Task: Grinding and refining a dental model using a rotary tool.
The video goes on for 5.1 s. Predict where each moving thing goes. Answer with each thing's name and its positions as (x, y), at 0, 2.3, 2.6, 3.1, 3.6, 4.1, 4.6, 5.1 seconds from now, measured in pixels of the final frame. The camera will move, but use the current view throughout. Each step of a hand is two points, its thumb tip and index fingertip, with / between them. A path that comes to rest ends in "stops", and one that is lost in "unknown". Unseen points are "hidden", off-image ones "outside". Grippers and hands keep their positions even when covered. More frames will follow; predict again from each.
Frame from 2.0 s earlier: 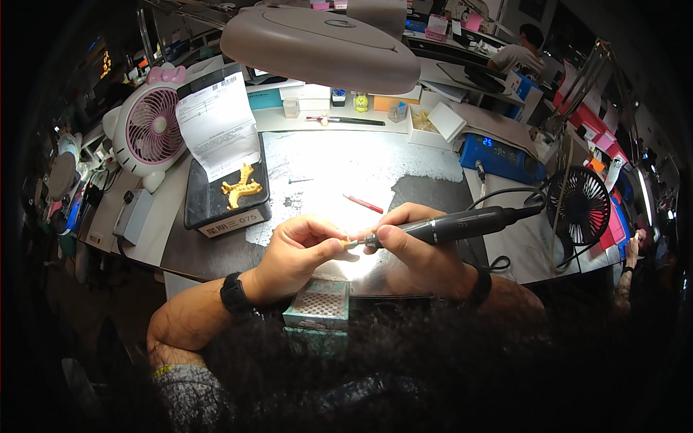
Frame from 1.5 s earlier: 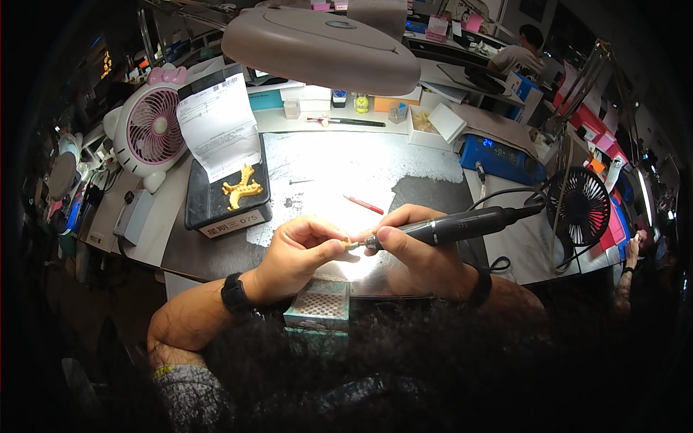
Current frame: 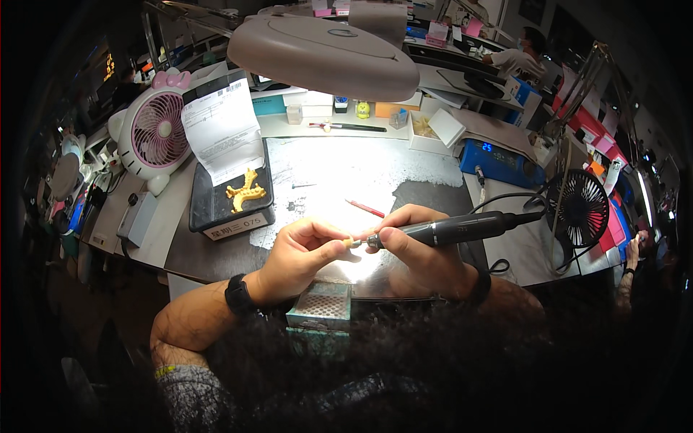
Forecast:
black rotary handpiece: (443, 232) (445, 229) (445, 229) (444, 230) (444, 229) (425, 247) (417, 252) (417, 252)
right hand: (382, 235)/(378, 235) (384, 233)/(380, 235) (384, 234)/(380, 235) (386, 235)/(379, 236) (383, 235)/(378, 237) (366, 233)/(363, 210) (365, 249)/(360, 222) (366, 248)/(362, 220)

